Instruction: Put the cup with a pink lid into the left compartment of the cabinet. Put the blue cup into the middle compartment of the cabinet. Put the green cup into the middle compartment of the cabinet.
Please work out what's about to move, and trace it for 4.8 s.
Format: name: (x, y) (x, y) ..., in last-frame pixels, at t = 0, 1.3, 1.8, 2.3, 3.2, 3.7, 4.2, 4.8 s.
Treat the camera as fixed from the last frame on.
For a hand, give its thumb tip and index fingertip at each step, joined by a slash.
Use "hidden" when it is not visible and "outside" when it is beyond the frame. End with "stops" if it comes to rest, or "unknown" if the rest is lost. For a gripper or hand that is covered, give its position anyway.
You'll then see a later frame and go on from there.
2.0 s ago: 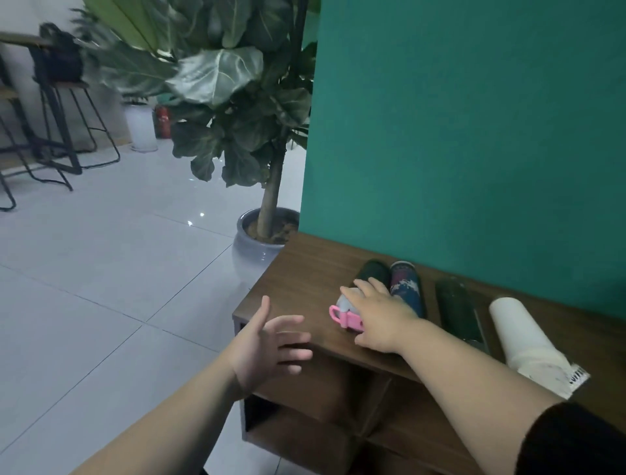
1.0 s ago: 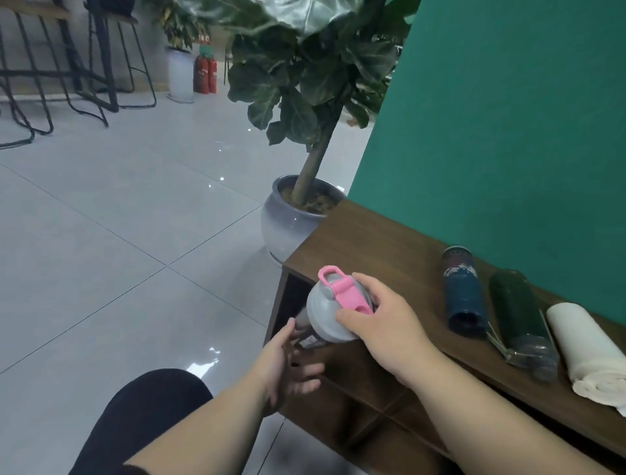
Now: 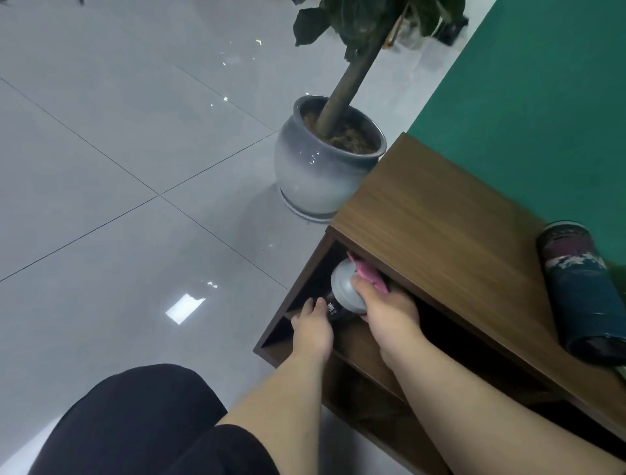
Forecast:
blue patterned cup: (582, 293) (582, 293) (589, 288) (521, 402) (417, 347) (413, 340) (416, 346) (416, 346)
left hand: (313, 306)/(314, 304) (408, 343)/(418, 373) (412, 356)/(425, 393) (423, 360)/(434, 370) (385, 352)/(395, 362) (394, 337)/(395, 338) (411, 377)/(408, 379) (499, 434)/(499, 443)
right hand: (352, 279)/(362, 293) (580, 338)/(604, 299) (588, 349)/outside outside (397, 347)/(424, 335) (404, 332)/(414, 336) (433, 421)/(436, 392) outside

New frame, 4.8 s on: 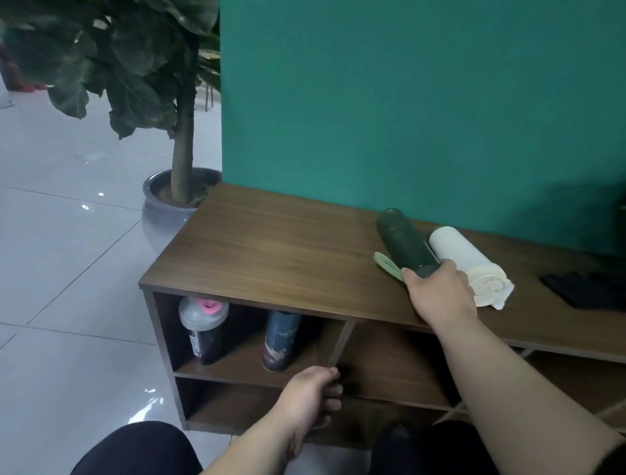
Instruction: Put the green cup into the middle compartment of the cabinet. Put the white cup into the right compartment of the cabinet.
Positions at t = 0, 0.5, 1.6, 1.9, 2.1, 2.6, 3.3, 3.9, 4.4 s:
green bottle with strap: (408, 246) (432, 287) (370, 357) (367, 356) stops
white lidded coffee cup: (469, 263) (469, 263) (469, 263) (469, 263) (469, 263) (469, 263) (518, 352) (421, 398) (423, 370)
left hand: (334, 370)/(338, 377) (352, 371)/(362, 382) (352, 354)/(360, 361) (354, 348)/(361, 349) (355, 348)/(363, 352) (373, 377)/(384, 398) (375, 373)/(389, 386) (405, 381)/(414, 399) (416, 350)/(418, 364)
right hand: (404, 267)/(436, 268) (451, 312)/(504, 271) (364, 357)/(380, 339) (363, 343)/(367, 342) (360, 346)/(369, 337) (461, 310)/(503, 285) (556, 395)/(594, 314) (425, 411)/(457, 371) (434, 377)/(441, 346)

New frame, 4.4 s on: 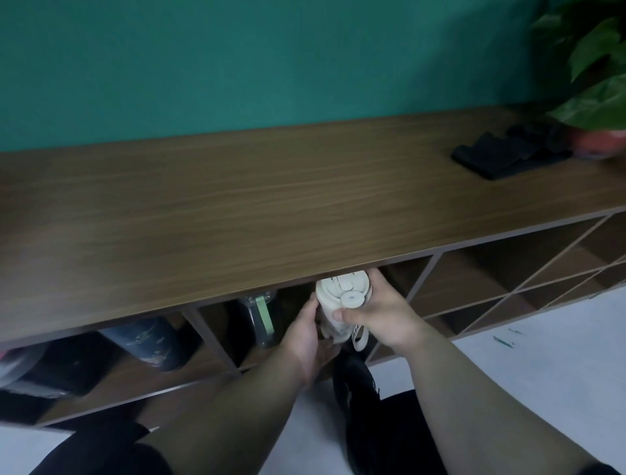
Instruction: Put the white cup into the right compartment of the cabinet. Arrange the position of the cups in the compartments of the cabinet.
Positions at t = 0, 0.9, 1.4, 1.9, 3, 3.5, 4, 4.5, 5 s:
blue patterned cup: (147, 343) (147, 343) (147, 343) (147, 343) (147, 343) (135, 344) (114, 345) stops
left hand: (321, 291)/(332, 302) (320, 283)/(328, 283) (313, 304)/(318, 309) (235, 317)/(233, 304) (48, 357)/(77, 339) (77, 337)/(123, 328) outside/(15, 380) outside outside
right hand: (336, 322)/(343, 280) (354, 310)/(354, 267) (345, 337)/(356, 314) (260, 317)/(267, 295) (121, 372)/(143, 315) (106, 366)/(127, 324) (31, 405)/(54, 357) (2, 392)/outside outside/(0, 346)

